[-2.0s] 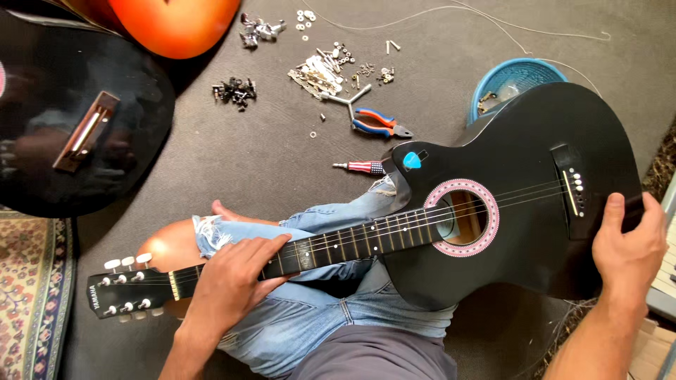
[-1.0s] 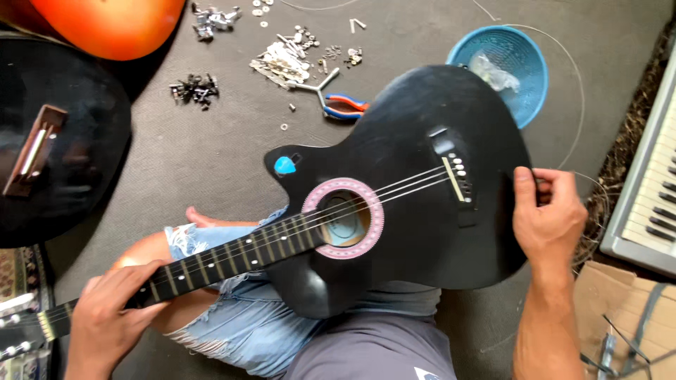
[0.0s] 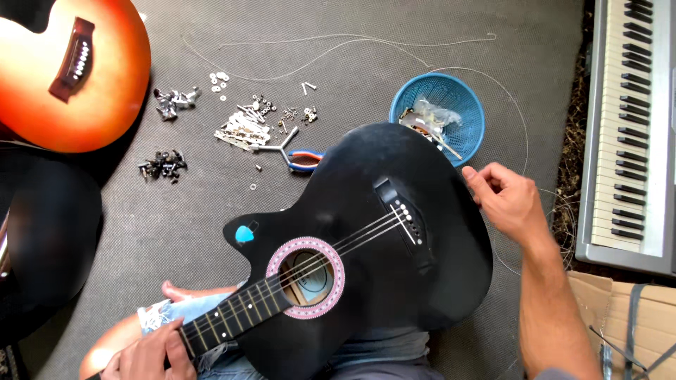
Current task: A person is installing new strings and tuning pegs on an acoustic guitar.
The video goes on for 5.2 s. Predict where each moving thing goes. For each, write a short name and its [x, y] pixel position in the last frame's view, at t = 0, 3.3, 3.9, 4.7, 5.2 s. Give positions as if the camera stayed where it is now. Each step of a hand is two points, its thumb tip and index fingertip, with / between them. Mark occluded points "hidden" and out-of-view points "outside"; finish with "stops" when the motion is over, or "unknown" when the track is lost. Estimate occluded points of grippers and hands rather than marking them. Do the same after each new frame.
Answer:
black acoustic guitar with blue pick: [305, 278] [277, 300] [286, 276] [297, 285] [297, 285]
thin metal guitar string: [520, 112] [519, 106] outside [294, 315] [263, 274]
left hand: [170, 333]/[182, 319] [156, 327]/[154, 307] [154, 310]/[155, 301] [199, 300]/[231, 297] [14, 357]/[49, 337]
right hand: [466, 171]/[475, 193] [528, 166]/[525, 165] [617, 129]/[609, 126] [409, 339]/[398, 329] [482, 227]/[475, 225]

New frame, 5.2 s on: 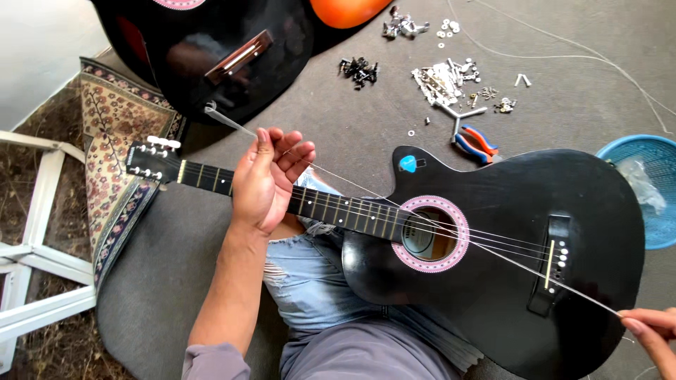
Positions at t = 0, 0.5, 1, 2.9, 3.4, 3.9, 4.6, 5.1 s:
thin metal guitar string: [401, 208] [401, 198] [397, 216] [354, 235] [350, 230] [368, 286] [415, 302] [401, 302]
left hand: [260, 133]/[280, 136] [243, 135]/[268, 133] [199, 138]/[217, 135] unknown

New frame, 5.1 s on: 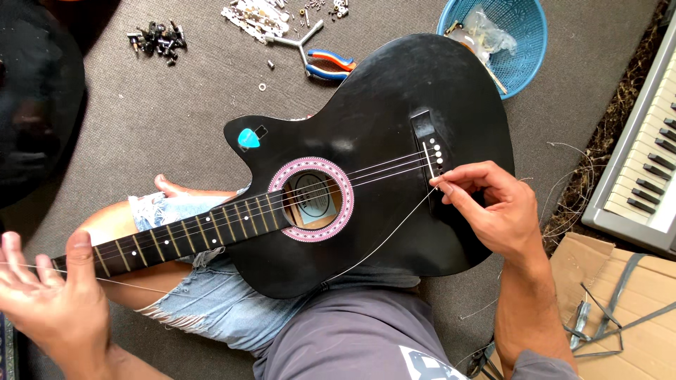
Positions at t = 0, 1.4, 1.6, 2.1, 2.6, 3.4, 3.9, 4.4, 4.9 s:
thin metal guitar string: [296, 292] [225, 306] [232, 307] [228, 308] [219, 306] [207, 309] hidden hidden hidden
white bridge pin: [336, 1] [336, 1] [336, 1] [336, 1] [336, 1] [336, 1] [336, 1] outside outside
left hand: [79, 236]/outside [430, 195]/[448, 188] [428, 189]/[447, 182] [420, 190]/[436, 183] [430, 189]/[442, 184] [433, 195]/[445, 182] [434, 191]/[447, 177] [425, 166]/[433, 160] [429, 182]/[447, 166]
right hand: [444, 187]/[447, 180] [502, 157]/[511, 144] [504, 158]/[511, 145] [501, 159]/[509, 146] [502, 160]/[508, 146] [515, 140]/[520, 126] outside outside [453, 5]/outside

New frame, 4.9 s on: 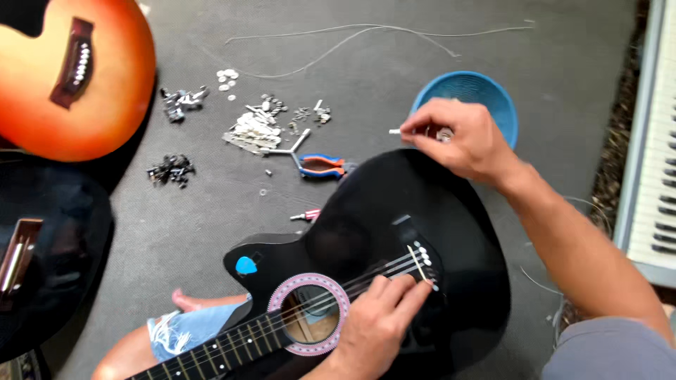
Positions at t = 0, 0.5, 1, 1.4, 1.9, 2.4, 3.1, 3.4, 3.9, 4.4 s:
white bridge pin: [398, 132] [455, 268] [448, 286] [448, 289] [436, 290] [437, 288] [433, 285] stops
left hand: [413, 297]/[427, 279] [420, 302]/[431, 291] [415, 297]/[428, 290] [414, 298]/[428, 290] [413, 295]/[425, 285] [414, 296]/[422, 287] [420, 298]/[422, 290] [418, 298]/[420, 291] [419, 302]/[422, 297] [327, 356]/[334, 355]
right hand: [405, 136]/[405, 132] [464, 274]/[465, 262] [455, 288]/[456, 283] [460, 288]/[455, 288] [445, 289]/[436, 296] [443, 286]/[438, 283] [437, 281]/[444, 279] [435, 280]/[442, 278] [438, 283]/[443, 278] [436, 280]/[440, 272]

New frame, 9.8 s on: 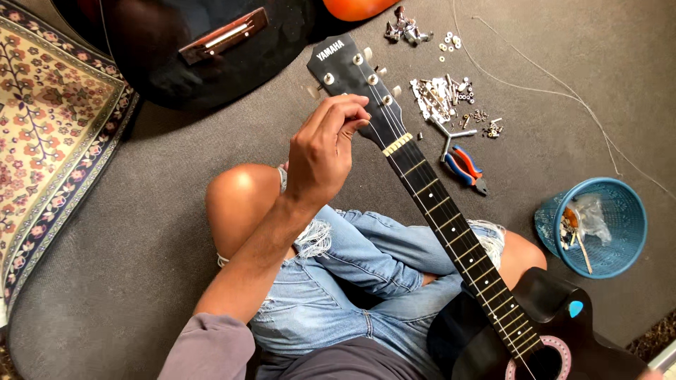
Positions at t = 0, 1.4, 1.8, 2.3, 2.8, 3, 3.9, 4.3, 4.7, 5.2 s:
black acoustic guitar with blue pick: [518, 332] [465, 287] [461, 284] [452, 283] [468, 296] [470, 297] [481, 301] [475, 298] [467, 294] [458, 289]
thin metal guitar string: [449, 248] [413, 212] [413, 213] [406, 208] [389, 271] [392, 276] [421, 225] [423, 222] [419, 220] [414, 217]
left hand: [365, 117]/[366, 121] [330, 123]/[340, 106] [329, 122]/[322, 109] [333, 125]/[329, 119] [317, 123]/[308, 121] [319, 124]/[307, 120] [364, 135]/[352, 113] [376, 141]/[352, 112] [376, 137]/[349, 113] [373, 136]/[347, 114]
right hand: [629, 333]/[630, 327] [363, 136]/[365, 129] [361, 133]/[365, 125] [354, 120]/[359, 112] [369, 167]/[370, 167] [380, 169]/[379, 169] [359, 115]/[360, 113] [362, 109]/[366, 107] [354, 110]/[360, 103] [353, 111]/[357, 101]

